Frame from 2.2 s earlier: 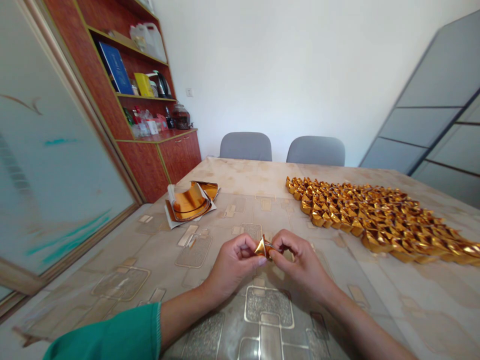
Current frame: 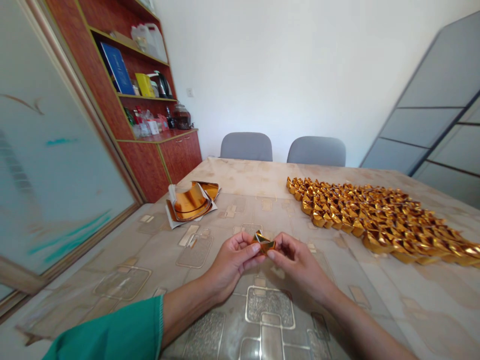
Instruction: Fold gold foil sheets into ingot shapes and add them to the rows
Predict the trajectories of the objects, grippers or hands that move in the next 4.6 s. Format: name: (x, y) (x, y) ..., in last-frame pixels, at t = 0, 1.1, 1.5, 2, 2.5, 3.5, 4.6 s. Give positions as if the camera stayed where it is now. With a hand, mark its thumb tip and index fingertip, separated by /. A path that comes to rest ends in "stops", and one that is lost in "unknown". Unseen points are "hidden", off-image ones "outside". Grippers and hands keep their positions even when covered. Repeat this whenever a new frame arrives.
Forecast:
folded gold foil ingot: (264, 243) (264, 245) (265, 242) (266, 245) (266, 240) (267, 248) (271, 263)
left hand: (262, 245)/(253, 246) (263, 243)/(253, 245) (261, 243)/(254, 244) (264, 248)/(256, 246) (262, 244)/(255, 239) (262, 248)/(258, 246) (266, 258)/(267, 261)
right hand: (269, 252)/(276, 258) (272, 245)/(277, 257) (266, 252)/(274, 262) (264, 254)/(268, 262) (266, 248)/(273, 259) (286, 242)/(267, 256) (278, 258)/(277, 261)

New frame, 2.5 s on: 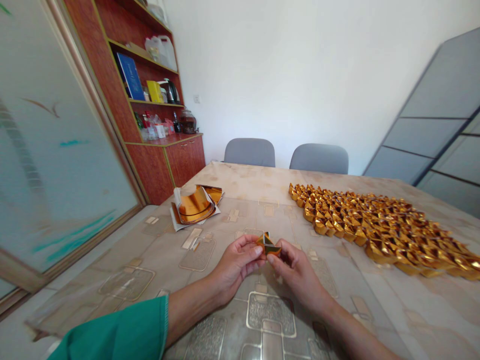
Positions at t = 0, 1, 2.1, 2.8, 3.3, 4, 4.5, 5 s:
folded gold foil ingot: (269, 246) (269, 253) (274, 269) (276, 271) (272, 266) (266, 269) stops
left hand: (265, 249)/(258, 244) (265, 253)/(261, 252) (269, 263)/(269, 267) (269, 265)/(268, 267) (266, 259)/(262, 255) (271, 268)/(262, 258) (270, 258)/(261, 258) (268, 271)/(261, 257)
right hand: (269, 254)/(276, 265) (289, 248)/(269, 261) (281, 264)/(279, 267) (282, 265)/(275, 270) (279, 264)/(274, 266) (272, 262)/(275, 274) (274, 259)/(275, 269) (273, 257)/(275, 271)

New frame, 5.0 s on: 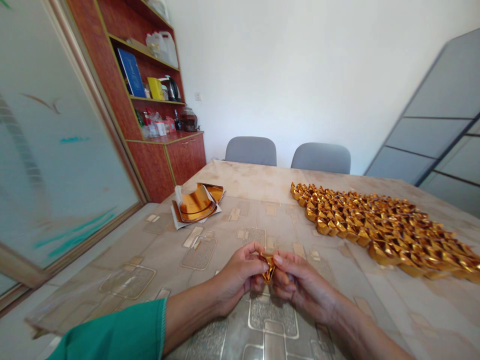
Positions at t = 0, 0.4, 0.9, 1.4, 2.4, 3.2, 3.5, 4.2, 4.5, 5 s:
folded gold foil ingot: (269, 268) (268, 267) (267, 268) (273, 243) (269, 249) (269, 255) (269, 265) (264, 269) (262, 252) (274, 248)
left hand: (271, 272)/(263, 257) (268, 267)/(263, 255) (267, 274)/(264, 256) (265, 255)/(267, 242) (266, 255)/(265, 241) (268, 252)/(266, 247) (271, 258)/(269, 255) (269, 259)/(266, 260) (264, 245)/(260, 247) (271, 252)/(265, 248)
right hand: (276, 257)/(278, 271) (276, 258)/(277, 268) (275, 259)/(277, 270) (285, 250)/(284, 251) (281, 262)/(276, 260) (281, 257)/(274, 262) (277, 260)/(276, 266) (274, 263)/(272, 269) (268, 264)/(268, 245) (285, 253)/(281, 258)

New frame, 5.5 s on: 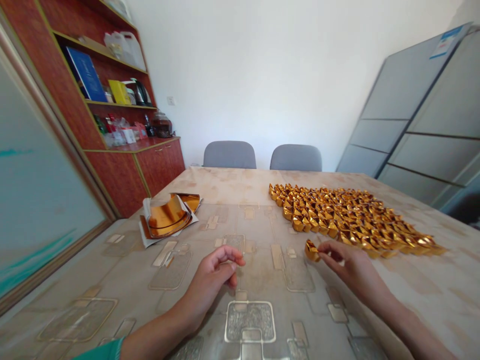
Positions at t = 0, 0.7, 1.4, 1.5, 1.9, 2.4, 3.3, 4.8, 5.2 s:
folded gold foil ingot: (312, 251) (334, 242) stops
gold foil sheet with white back: hidden hidden hidden hidden hidden (166, 211) (164, 210) (174, 210) (179, 207)
left hand: (238, 264)/(241, 259) (239, 260)/(240, 260) (238, 259)/(239, 260) (237, 260)/(240, 261) (214, 232)/(218, 230) (193, 219)/(199, 211) (176, 224)/(181, 223) (172, 215)/(170, 213) (179, 214)/(187, 205)
right hand: (323, 254)/(320, 258) (345, 236)/(341, 240) (339, 240)/(341, 246) (344, 237)/(343, 241) (335, 244)/(332, 247) (259, 266)/(254, 271) (260, 268)/(255, 271) (264, 270)/(254, 272) (256, 261)/(251, 265)

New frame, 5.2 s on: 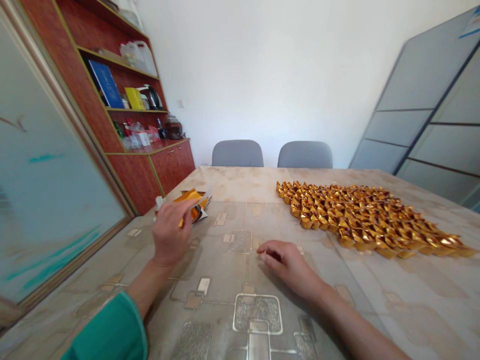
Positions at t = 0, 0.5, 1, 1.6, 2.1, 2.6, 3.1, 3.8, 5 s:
gold foil sheet with white back: (188, 203) (260, 248) (251, 251) (257, 267) (261, 266) stops
left hand: (188, 210)/(196, 202) (264, 291)/(274, 277) (231, 246)/(230, 228) (242, 281)/(239, 286) (239, 270)/(244, 255) (263, 333)/(269, 275) (262, 336)/(267, 278) (259, 338)/(267, 276) (247, 332)/(260, 277)
right hand: (263, 256)/(257, 260) (265, 247)/(258, 244) (279, 262)/(258, 255) (283, 281)/(272, 285) (274, 254)/(280, 267) (272, 254)/(277, 261) (272, 250)/(279, 260) (273, 246)/(278, 259) (284, 297)/(277, 278)

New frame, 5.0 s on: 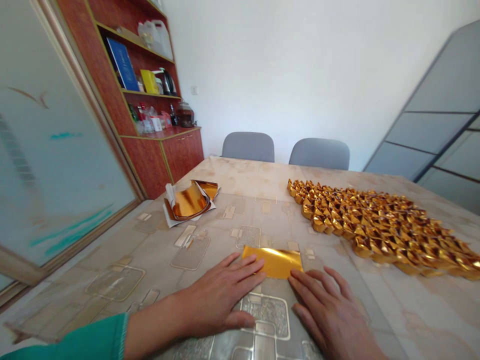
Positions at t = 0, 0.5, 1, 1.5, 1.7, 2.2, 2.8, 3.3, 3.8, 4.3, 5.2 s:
gold foil sheet with white back: (272, 263) (272, 262) (268, 258) (266, 259) (270, 259) (266, 266) (264, 269) (263, 268) (267, 268) (271, 266) (273, 270)
left hand: (254, 333)/(269, 277) (241, 301)/(254, 279) (250, 267)/(246, 275) (251, 271)/(245, 277) (251, 274)/(250, 276) (245, 280)/(244, 279) (243, 276)/(238, 277) (244, 275)/(247, 270) (244, 275)/(251, 275) (254, 282)/(254, 281) (264, 335)/(268, 287)
right hand: (295, 303)/(287, 280) (311, 298)/(299, 281) (266, 279)/(266, 281) (261, 280)/(266, 279) (265, 278)/(264, 280) (263, 280)/(266, 288) (263, 273)/(271, 285) (263, 271)/(271, 284) (270, 280)/(275, 290) (276, 286)/(273, 291) (291, 289)/(285, 286)

